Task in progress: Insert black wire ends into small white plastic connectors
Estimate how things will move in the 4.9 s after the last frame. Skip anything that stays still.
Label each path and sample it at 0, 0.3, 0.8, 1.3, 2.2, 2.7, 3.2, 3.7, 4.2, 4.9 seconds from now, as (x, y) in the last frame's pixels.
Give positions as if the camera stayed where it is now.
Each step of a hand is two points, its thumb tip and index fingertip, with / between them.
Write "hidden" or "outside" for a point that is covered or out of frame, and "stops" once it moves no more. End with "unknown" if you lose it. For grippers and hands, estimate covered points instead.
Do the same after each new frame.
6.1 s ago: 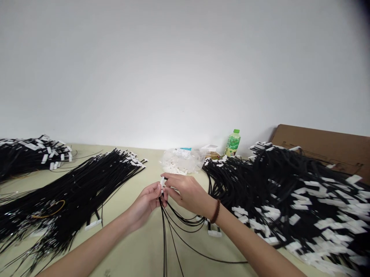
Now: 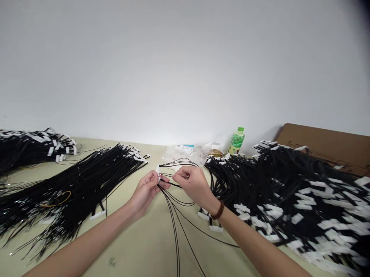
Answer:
left hand: (160, 173)/(162, 180) (160, 173)/(162, 180) (161, 174)/(164, 180) (165, 177)/(167, 179) (156, 169)/(158, 171) (157, 169)/(161, 173) (161, 173)/(164, 176) stops
right hand: (176, 176)/(178, 183) (177, 176)/(179, 183) (175, 177)/(177, 184) (170, 179)/(170, 186) (169, 189)/(162, 185) (167, 191)/(160, 188) (167, 191)/(162, 190) (166, 191)/(161, 189) (168, 186)/(160, 188) (193, 153)/(190, 156)

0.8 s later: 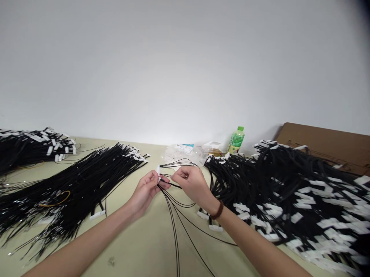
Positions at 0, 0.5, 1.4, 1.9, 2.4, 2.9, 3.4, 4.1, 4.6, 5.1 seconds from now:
left hand: (161, 174)/(163, 180) (164, 177)/(167, 179) (155, 169)/(158, 171) (157, 169)/(160, 173) (161, 172)/(164, 176) (161, 173)/(163, 175) (158, 171)/(161, 174) (158, 171)/(163, 175) (161, 172)/(164, 177) (158, 172)/(160, 177)
right hand: (175, 177)/(177, 184) (169, 179)/(169, 185) (168, 188)/(162, 185) (167, 191)/(160, 187) (167, 191)/(161, 190) (165, 191)/(160, 189) (168, 186)/(159, 188) (193, 152)/(190, 156) (194, 151)/(191, 154) (221, 135)/(218, 136)

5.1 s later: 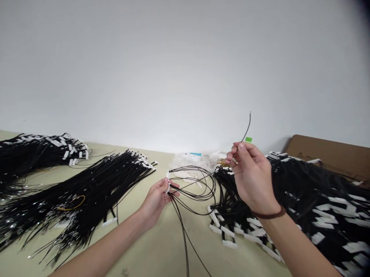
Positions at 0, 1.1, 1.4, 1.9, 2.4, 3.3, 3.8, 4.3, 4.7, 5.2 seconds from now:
black wire harness with white connectors: (172, 187) (172, 187) (172, 187) (175, 190) (178, 192) (177, 191) (177, 191) (172, 187) (175, 188) (175, 188)
left hand: (171, 180)/(174, 185) (170, 179)/(174, 185) (170, 179)/(174, 185) (173, 180)/(178, 188) (176, 184)/(178, 194) (176, 182)/(178, 192) (176, 183)/(179, 193) (171, 179)/(176, 188) (173, 181)/(179, 190) (174, 180)/(179, 191)
right hand: (238, 146)/(234, 147) (190, 184)/(188, 188) (189, 184)/(189, 188) (184, 186)/(186, 191) (183, 191)/(185, 196) (182, 192)/(180, 193) (183, 191)/(180, 193) (185, 190)/(181, 191) stops

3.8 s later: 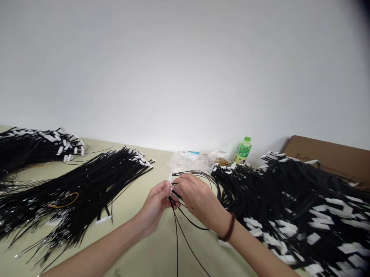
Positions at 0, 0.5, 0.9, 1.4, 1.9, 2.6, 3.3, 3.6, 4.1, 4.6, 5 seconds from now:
black wire harness with white connectors: (173, 189) (168, 185) (170, 187) (171, 187) (172, 187) (173, 188) (166, 185) (167, 186) (167, 186) (168, 186) (170, 186)
left hand: (172, 181)/(175, 192) (167, 177)/(172, 186) (169, 179)/(175, 189) (170, 179)/(175, 190) (170, 179)/(175, 190) (171, 182)/(176, 194) (166, 176)/(168, 180) (167, 177)/(170, 181) (166, 177)/(170, 181) (166, 178)/(169, 182) (168, 178)/(172, 184)
right hand: (179, 189)/(175, 191) (181, 189)/(176, 189) (181, 187)/(179, 190) (181, 188)/(179, 191) (182, 187)/(178, 189) (180, 189)/(177, 191) (174, 200)/(169, 201) (172, 202)/(169, 202) (175, 196)/(167, 197) (226, 151)/(221, 147) (188, 179)/(186, 185)

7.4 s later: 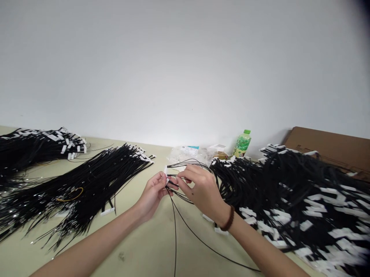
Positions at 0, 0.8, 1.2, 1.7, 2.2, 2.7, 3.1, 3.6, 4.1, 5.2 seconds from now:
left hand: (168, 174)/(171, 181) (171, 176)/(173, 185) (171, 177)/(174, 184) (172, 178)/(173, 187) (164, 171)/(168, 174) (161, 170)/(167, 173) (162, 171)/(166, 174) (164, 172)/(168, 176) (167, 172)/(173, 178) (168, 173)/(172, 178)
right hand: (179, 177)/(181, 184) (178, 181)/(181, 187) (178, 180)/(181, 187) (177, 183)/(180, 189) (175, 189)/(169, 188) (172, 195)/(168, 194) (175, 182)/(168, 181) (214, 149)/(210, 145) (182, 177)/(182, 180) (182, 177)/(182, 180)

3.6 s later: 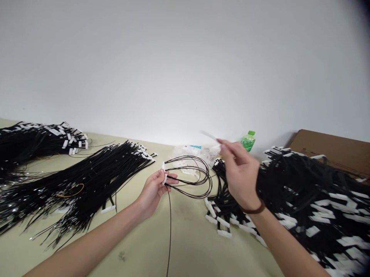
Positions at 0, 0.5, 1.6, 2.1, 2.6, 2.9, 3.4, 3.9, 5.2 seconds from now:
left hand: (167, 170)/(171, 174) (170, 171)/(176, 177) stops
right hand: (221, 148)/(217, 143) (186, 176)/(186, 179) (187, 176)/(186, 179) (186, 177)/(186, 180) (184, 178)/(185, 183) (185, 178)/(186, 182) (183, 179)/(184, 182) (183, 180)/(183, 183) (180, 183)/(180, 185)

